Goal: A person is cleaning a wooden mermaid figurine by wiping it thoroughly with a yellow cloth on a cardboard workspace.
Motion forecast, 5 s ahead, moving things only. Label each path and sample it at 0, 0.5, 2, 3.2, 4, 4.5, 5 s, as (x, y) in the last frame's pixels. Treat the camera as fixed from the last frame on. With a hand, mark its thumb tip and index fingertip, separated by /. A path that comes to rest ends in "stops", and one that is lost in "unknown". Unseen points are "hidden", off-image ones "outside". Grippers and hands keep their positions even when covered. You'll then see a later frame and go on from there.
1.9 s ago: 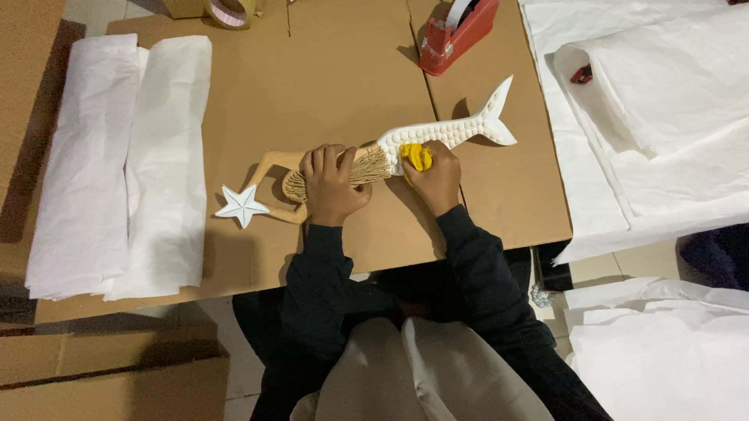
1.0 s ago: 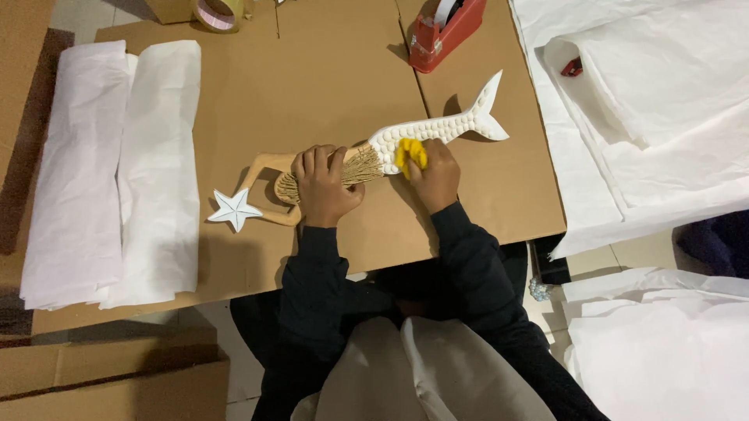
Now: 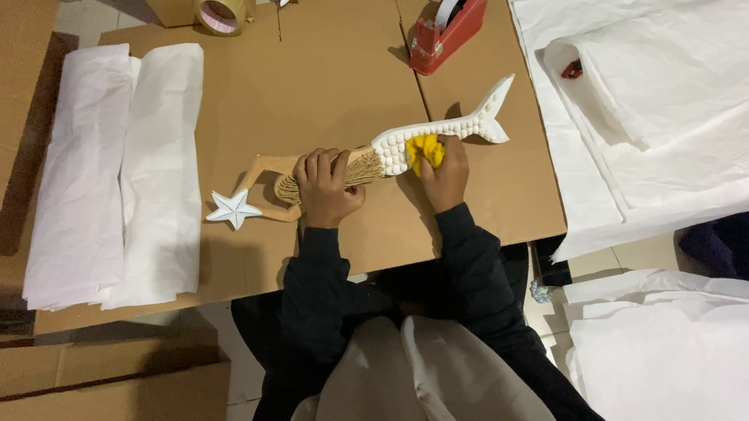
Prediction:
yellow cloth: (424, 153) (427, 150) (426, 160) (401, 157) (355, 168) (318, 195) (284, 219)
left hand: (353, 179)/(348, 153) (343, 182)/(349, 155) (343, 185)/(347, 169) (294, 168)/(276, 168) (252, 184)/(236, 178) (229, 191)/(221, 182) (230, 187)/(224, 182)
right hand: (425, 154)/(438, 140) (436, 152)/(441, 138) (428, 151)/(437, 143) (392, 167)/(404, 142) (362, 173)/(350, 148) (255, 211)/(243, 201) (292, 221)/(281, 211)

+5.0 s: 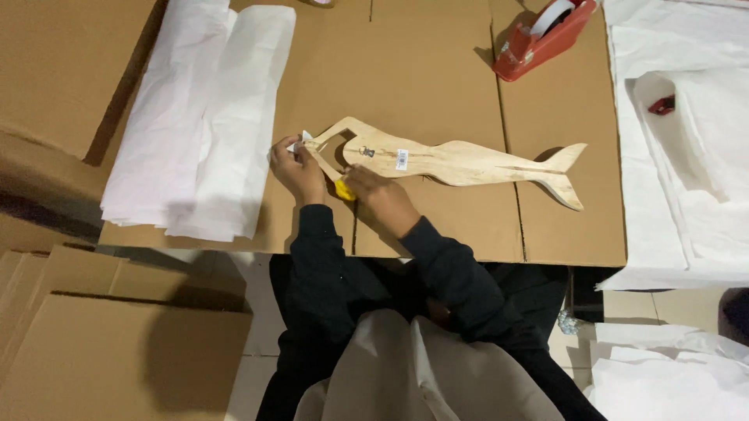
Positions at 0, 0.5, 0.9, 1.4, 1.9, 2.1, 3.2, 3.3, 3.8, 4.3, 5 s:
wooden mermaid figurine: (431, 161) (430, 159) (426, 159) (426, 159) (426, 159) (426, 160) (427, 158) (427, 158) (429, 158) (431, 149) (445, 153)
yellow cloth: (344, 188) (409, 151) (489, 163) (497, 143) (471, 147) (518, 155) (561, 172) (565, 176) (584, 158) (574, 151) (602, 156)
left hand: (299, 146)/(295, 141) (316, 142)/(296, 140) (318, 140)/(295, 139) (318, 141)/(298, 140) (316, 137)/(296, 137) (314, 138)/(296, 138) (317, 134)/(303, 136) (317, 135)/(303, 137) (318, 137)/(304, 138) (319, 128)/(292, 126) (298, 148)/(302, 135)
right hand: (351, 192)/(343, 180) (412, 169)/(406, 143) (493, 172)/(494, 144) (502, 148)/(500, 120) (479, 163)/(473, 143) (520, 168)/(523, 148) (552, 162)/(567, 174) (550, 162)/(571, 182) (607, 143)/(610, 148) (562, 145)/(595, 139) (617, 161)/(653, 162)

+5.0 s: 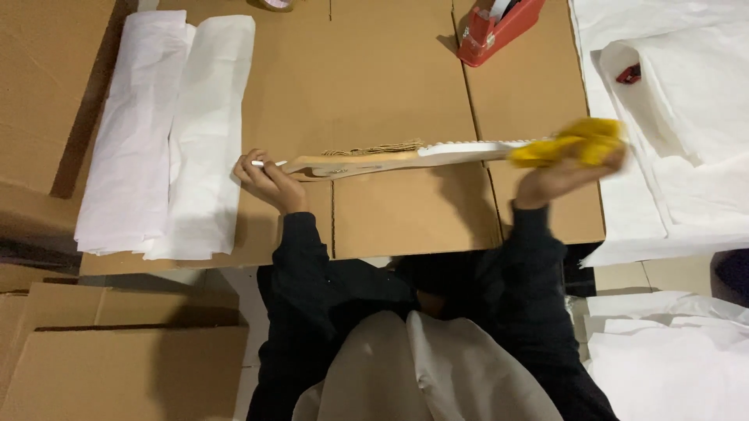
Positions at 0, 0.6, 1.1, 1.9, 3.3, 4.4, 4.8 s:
yellow cloth: (570, 143) (346, 162) (472, 142) (479, 150) (447, 154) (588, 143) (544, 165)
left hand: (266, 167)/(268, 154) (263, 161)/(267, 168) (265, 160)/(269, 168) (264, 158)/(268, 167) (267, 158)/(267, 166) (265, 165)/(270, 164) (255, 170)/(252, 156)
right hand: (584, 146)/(619, 144) (362, 171)/(346, 155) (481, 155)/(472, 140) (487, 151)/(483, 137) (463, 160)/(462, 157) (616, 157)/(619, 120) (562, 158)/(557, 165)

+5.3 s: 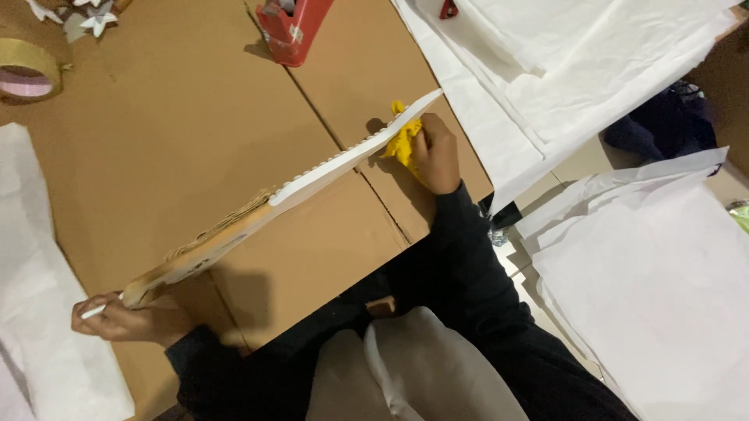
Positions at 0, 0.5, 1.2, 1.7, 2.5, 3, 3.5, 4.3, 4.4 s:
wooden mermaid figurine: (269, 206) (262, 204) (279, 193) (298, 200) (312, 191) (316, 188) (319, 189) (331, 186) (329, 182)
yellow cloth: (404, 138) (399, 138) (430, 131) (458, 119) (497, 95) (412, 131) (455, 107) (337, 182) (336, 180)
left hand: (113, 300)/(115, 307) (114, 300)/(81, 302) (122, 280)/(120, 271) (114, 276)/(118, 270) (148, 265)/(147, 259) (151, 259)/(152, 258) (152, 258)/(154, 257) (157, 253)/(154, 254) (156, 250)/(149, 251)
right hand: (418, 130)/(415, 133) (388, 142)/(405, 116) (442, 106)/(451, 111) (484, 104)/(481, 107) (501, 88)/(511, 81) (413, 141)/(414, 121) (476, 112)/(470, 96) (333, 186)/(323, 175) (332, 186)/(324, 176)

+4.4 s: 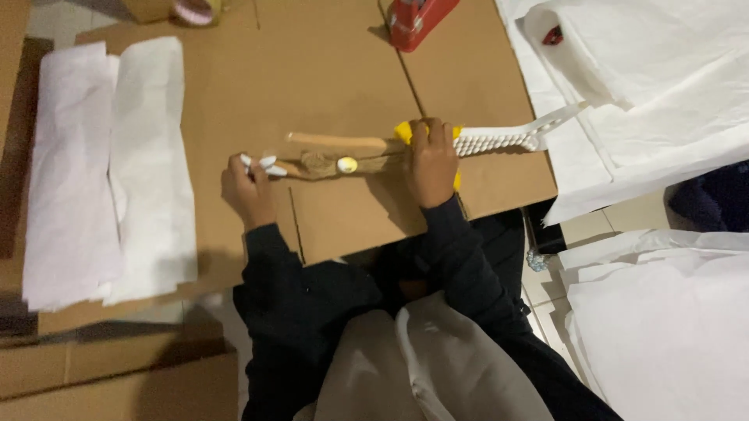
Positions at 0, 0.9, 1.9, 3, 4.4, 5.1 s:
wooden mermaid figurine: (405, 150) (390, 138) (406, 162) (367, 135) (382, 137) (383, 136)
yellow cloth: (421, 138) (321, 144) (326, 164) (394, 73) (341, 115) (365, 110)
left hand: (252, 161)/(245, 162) (237, 155)/(236, 159) (259, 162)/(251, 165) (242, 163)/(246, 141) (240, 141)/(246, 142) (240, 143)/(250, 141)
right hand: (414, 144)/(413, 130) (325, 139)/(306, 123) (330, 165)/(320, 141) (362, 55)/(372, 44) (335, 123)/(341, 105) (357, 117)/(360, 97)

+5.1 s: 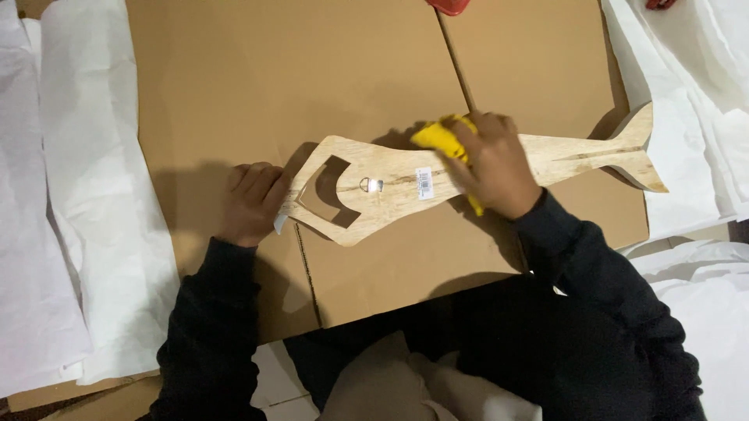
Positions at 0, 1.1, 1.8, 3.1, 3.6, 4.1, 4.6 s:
wooden mermaid figurine: (466, 174) (465, 172) (455, 169) (449, 165) (449, 166) (449, 169) (434, 166)
yellow cloth: (448, 144) (366, 231) (410, 200) (553, 146) (594, 125) (596, 125) (555, 151)
left hand: (284, 181)/(294, 174) (281, 178)/(304, 165) (282, 185)/(319, 152) (291, 188)/(300, 149) (285, 178)/(302, 152) (291, 192)/(297, 156) (243, 160)/(233, 143)
right hand: (438, 154)/(442, 124) (377, 235)/(347, 234) (415, 220)/(398, 193) (556, 165)/(564, 130) (594, 137)/(618, 94) (597, 128)/(612, 114) (524, 190)/(566, 133)

